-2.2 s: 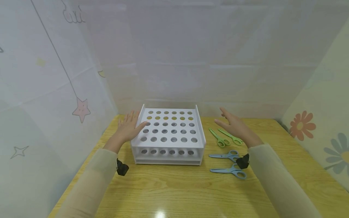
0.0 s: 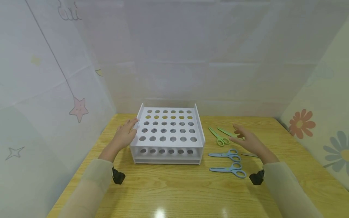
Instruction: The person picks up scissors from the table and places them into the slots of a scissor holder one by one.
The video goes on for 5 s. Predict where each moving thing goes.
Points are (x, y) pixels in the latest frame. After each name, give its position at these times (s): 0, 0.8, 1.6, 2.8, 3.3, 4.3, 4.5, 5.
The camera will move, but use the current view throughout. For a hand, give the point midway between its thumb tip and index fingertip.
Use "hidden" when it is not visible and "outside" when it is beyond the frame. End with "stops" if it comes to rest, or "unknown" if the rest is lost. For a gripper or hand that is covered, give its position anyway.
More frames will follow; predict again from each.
light blue scissors: (227, 155) (227, 155) (227, 155) (227, 155) (228, 155) (229, 149) (230, 146) (232, 135)
right hand: (236, 131) (239, 140) (238, 148) (237, 154) (237, 154) (240, 151) (241, 149) (243, 137)

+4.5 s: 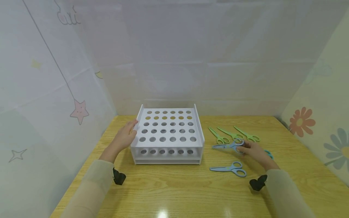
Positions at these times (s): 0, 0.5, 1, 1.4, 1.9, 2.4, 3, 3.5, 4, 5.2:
light blue scissors: (230, 146) (232, 134) (233, 124) (231, 116) (226, 110) (222, 107) (216, 110) (211, 113) (207, 117) (202, 126)
right hand: (241, 148) (243, 136) (244, 126) (243, 119) (238, 111) (233, 108) (226, 110) (220, 112) (216, 115) (210, 123)

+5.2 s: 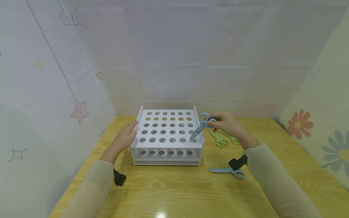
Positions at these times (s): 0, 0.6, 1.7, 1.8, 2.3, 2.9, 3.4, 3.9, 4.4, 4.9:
light blue scissors: (201, 127) (200, 130) (196, 134) (195, 135) (194, 137) stops
right hand: (209, 124) (207, 126) (201, 132) (201, 133) (198, 135) (196, 137) (196, 138) (197, 137) (204, 132) (213, 133)

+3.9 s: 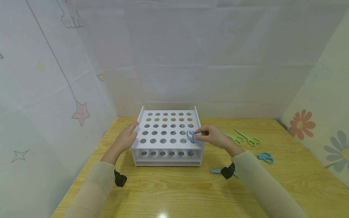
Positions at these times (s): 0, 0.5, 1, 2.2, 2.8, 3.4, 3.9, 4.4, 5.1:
right hand: (198, 137) (205, 133) (214, 133) (233, 143) (235, 149) (237, 157) (239, 163) (239, 167) (240, 169)

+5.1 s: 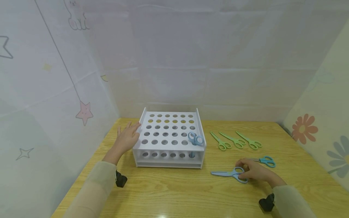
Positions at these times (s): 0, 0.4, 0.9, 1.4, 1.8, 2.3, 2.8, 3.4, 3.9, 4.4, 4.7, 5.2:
light blue scissors: (232, 174) (231, 173) (232, 169) (237, 149) (235, 130) (229, 121) (223, 116) (211, 115) (202, 118) (197, 124) (194, 127) (192, 130)
right hand: (241, 172) (243, 172) (242, 166) (248, 147) (248, 126) (242, 116) (236, 110) (223, 108) (213, 111) (205, 115) (202, 118) (199, 120)

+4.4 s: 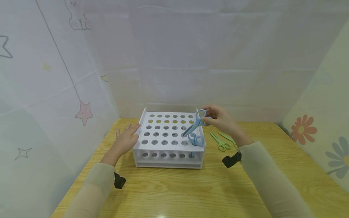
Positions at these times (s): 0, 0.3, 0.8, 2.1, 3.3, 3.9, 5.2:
light blue scissors: (196, 124) (194, 127) (192, 130) (187, 138) (184, 141) stops
right hand: (205, 115) (201, 118) (199, 120) (192, 129) (189, 138) (189, 138) (217, 125)

